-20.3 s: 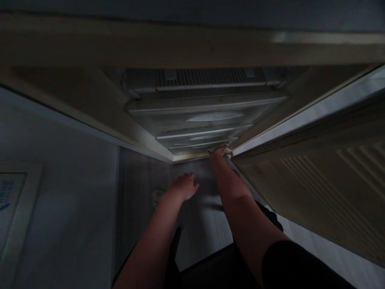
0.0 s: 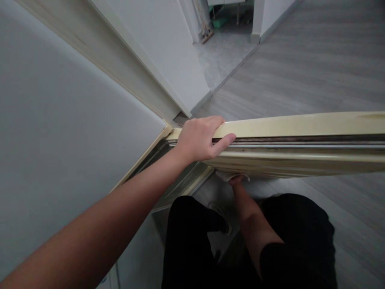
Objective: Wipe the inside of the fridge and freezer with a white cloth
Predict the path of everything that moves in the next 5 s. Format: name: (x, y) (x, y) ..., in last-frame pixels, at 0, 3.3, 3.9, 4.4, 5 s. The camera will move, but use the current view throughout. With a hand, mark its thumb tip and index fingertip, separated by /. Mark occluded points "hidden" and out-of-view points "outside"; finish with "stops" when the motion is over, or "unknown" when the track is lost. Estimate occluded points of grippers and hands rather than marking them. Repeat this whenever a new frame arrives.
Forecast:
white cloth: (232, 177) (219, 161) (337, 143) (216, 151) (362, 159)
cream-edged freezer door: (277, 157) (263, 144) (256, 150) (268, 150) (252, 160)
left hand: (236, 136)/(222, 133) (231, 119)/(216, 119) (229, 121)/(216, 121) (229, 122)/(215, 122) (236, 133)/(218, 125)
right hand: (243, 168)/(231, 163) (194, 171)/(204, 157) (307, 128)/(319, 125) (198, 166)/(199, 152) (306, 170)/(330, 146)

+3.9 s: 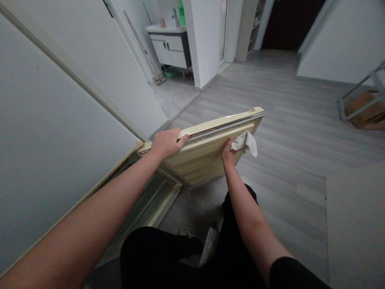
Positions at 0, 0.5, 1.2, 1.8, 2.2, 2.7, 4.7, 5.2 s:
white cloth: (245, 144) (181, 164) (252, 148) (251, 149) (249, 168) (252, 194) outside hidden
cream-edged freezer door: (208, 153) (214, 151) (207, 159) (209, 163) (218, 176) (221, 197) (138, 275) hidden
small stool with grey seat: (210, 247) (210, 247) (210, 247) (214, 264) outside outside outside hidden
left hand: (188, 135)/(178, 138) (188, 136)/(178, 138) (193, 141)/(180, 140) (222, 247)/(206, 229) (248, 262)/(224, 244) (249, 266)/(224, 243) outside unknown
right hand: (230, 137)/(237, 137) (166, 181)/(165, 168) (236, 160)/(241, 145) (239, 125)/(238, 125) (238, 140)/(241, 140) (240, 161)/(244, 158) outside unknown

